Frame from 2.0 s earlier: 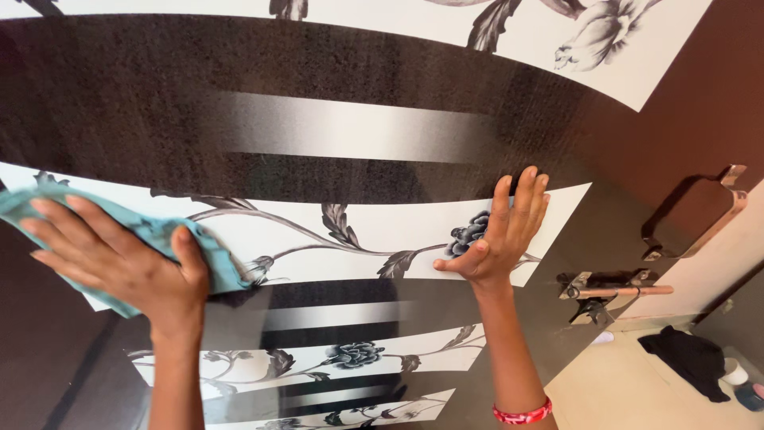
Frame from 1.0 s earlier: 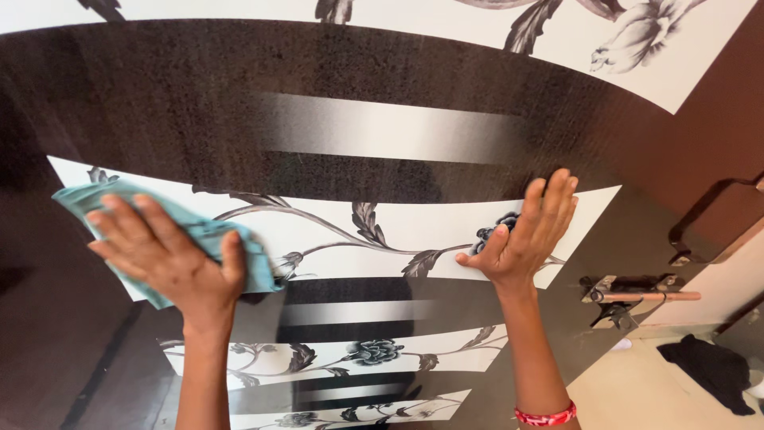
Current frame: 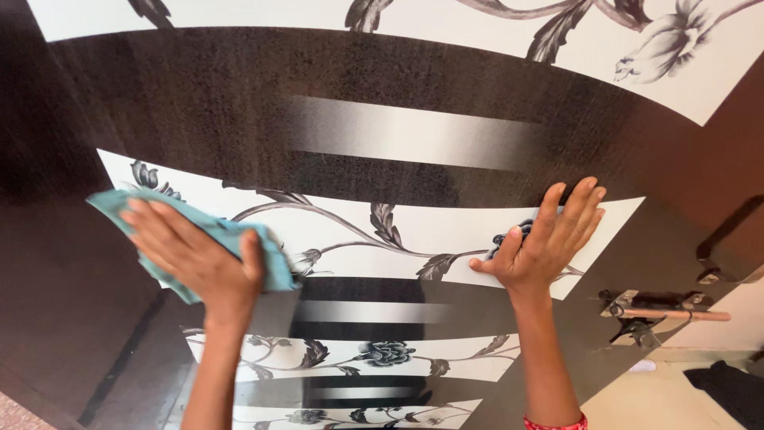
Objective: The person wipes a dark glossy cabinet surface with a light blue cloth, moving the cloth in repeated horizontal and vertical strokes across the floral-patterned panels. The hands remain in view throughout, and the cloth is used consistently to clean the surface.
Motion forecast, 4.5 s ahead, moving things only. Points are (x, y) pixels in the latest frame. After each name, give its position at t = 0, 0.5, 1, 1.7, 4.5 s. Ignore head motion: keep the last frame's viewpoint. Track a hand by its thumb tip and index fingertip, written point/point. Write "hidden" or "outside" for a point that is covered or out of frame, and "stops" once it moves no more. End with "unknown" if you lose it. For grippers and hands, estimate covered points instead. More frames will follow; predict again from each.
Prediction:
light blue cloth: (193, 241) (405, 185) (342, 189) (181, 37) (246, 13)
left hand: (254, 225)/(160, 201) (460, 220)/(454, 148) (402, 198)/(358, 141) (253, 4)/outside (363, 10)/outside
right hand: (494, 238)/(558, 184) (512, 225)/(563, 181) (502, 233)/(562, 183) (510, 228)/(563, 182) (525, 226)/(572, 182)

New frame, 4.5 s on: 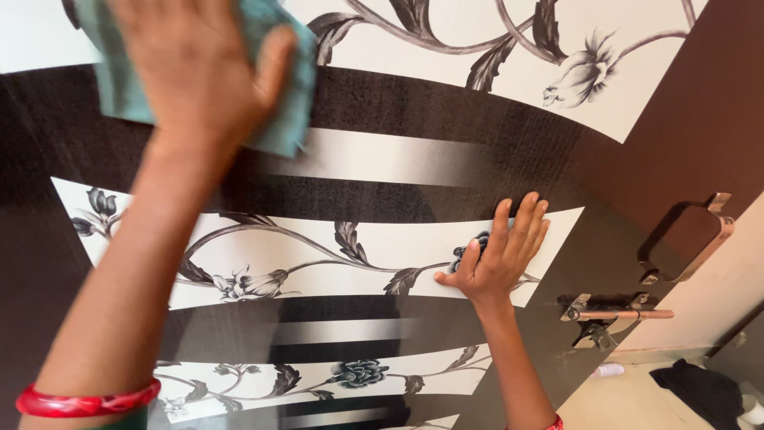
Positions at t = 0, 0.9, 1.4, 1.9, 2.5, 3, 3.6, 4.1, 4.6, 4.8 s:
light blue cloth: (201, 60) (195, 125) (275, 272) (145, 106) (127, 155) (183, 252) (46, 103) (206, 290) (117, 111) (243, 159)
left hand: (308, 57)/outside (281, 129)/(222, 42) (321, 312)/(351, 259) (230, 92)/(170, 29) (221, 194)/(203, 103) (250, 277)/(236, 217) (136, 78)/outside (264, 305)/(253, 255) (200, 83)/(99, 4) (319, 181)/(278, 107)
right hand: (471, 241)/(507, 200) (479, 230)/(508, 191) (481, 205)/(523, 163) (485, 208)/(523, 166) (469, 214)/(520, 167) (485, 203)/(521, 160) (478, 205)/(514, 161) stops

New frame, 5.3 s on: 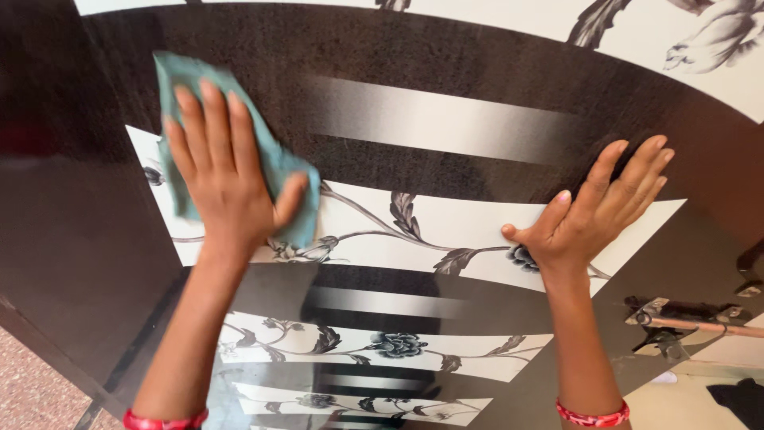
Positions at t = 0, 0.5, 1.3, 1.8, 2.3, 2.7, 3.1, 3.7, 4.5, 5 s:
light blue cloth: (233, 155) (402, 132) (460, 94) (497, 176) (578, 120) (419, 104) (666, 97) (541, 66) (415, 75) (720, 104)
left hand: (305, 169)/(232, 99) (475, 174)/(463, 87) (545, 123)/(546, 12) (534, 212)/(546, 151) unknown
right hand: (563, 190)/(619, 141) (552, 198)/(618, 145) (568, 200)/(624, 151) (489, 275)/(560, 177) (580, 119)/(624, 68) (404, 109)/(412, 34) (630, 91)/(725, 18) (517, 33)/(551, 0) (408, 96)/(408, 22) (684, 81)/outside

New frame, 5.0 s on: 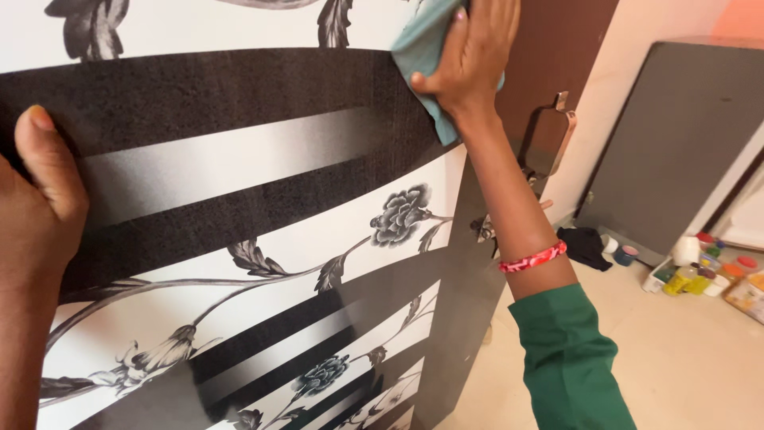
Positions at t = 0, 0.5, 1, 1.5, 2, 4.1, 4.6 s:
light blue cloth: (448, 60) (165, 155) (435, 75) (178, 160) (413, 68) (430, 63) (202, 166)
left hand: (46, 148)/(38, 157) (58, 137)/(65, 156) (46, 139)/(64, 169) (49, 125)/(36, 112) (56, 137)/(50, 135) (10, 123)/(28, 146) (5, 128)/outside
right hand: (417, 50)/(466, 6) (172, 204)/(107, 137) (403, 66)/(449, 3) (189, 214)/(151, 139) (372, 73)/(425, 11) (386, 74)/(431, 31) (189, 216)/(166, 151)

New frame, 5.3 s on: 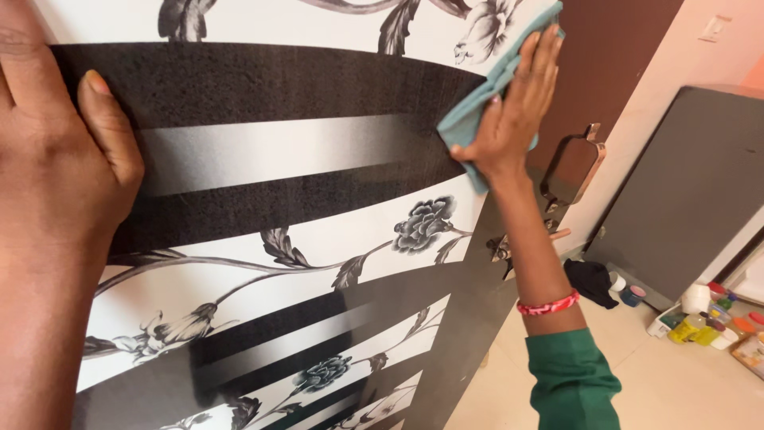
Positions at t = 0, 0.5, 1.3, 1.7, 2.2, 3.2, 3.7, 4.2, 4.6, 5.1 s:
light blue cloth: (499, 102) (326, 263) (452, 236) (513, 83) (412, 233) (354, 253) (362, 89) (350, 249) (325, 74) (338, 251)
left hand: (65, 104)/(11, 26) (63, 107)/outside (76, 104)/(87, 127) (64, 102)/(60, 93) (69, 90)/(49, 75) (49, 104)/outside (47, 113)/outside (66, 117)/outside (63, 85)/outside (62, 87)/outside
right hand: (469, 113)/(538, 37) (313, 294)/(289, 262) (429, 262)/(430, 216) (502, 96)/(522, 31) (396, 266)/(376, 223) (343, 284)/(314, 245) (333, 98)/(345, 11) (335, 279)/(308, 236) (297, 86)/outside (328, 293)/(293, 243)

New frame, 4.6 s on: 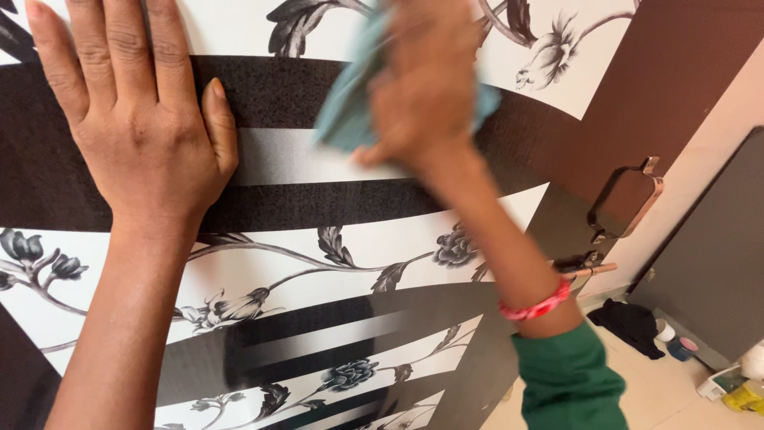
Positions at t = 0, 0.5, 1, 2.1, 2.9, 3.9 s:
light blue cloth: (403, 86) (394, 250) (359, 108) (195, 138) (165, 113) (183, 83)
left hand: (214, 78)/outside (212, 79)/outside (279, 157)/(224, 67) (261, 150)/(191, 95) (261, 116)/outside (275, 66)/outside
right hand: (376, 95)/(406, 16) (379, 290)/(355, 237) (333, 121)/(347, 35) (475, 77)/outside (473, 80)/(475, 5) (475, 79)/(470, 8)

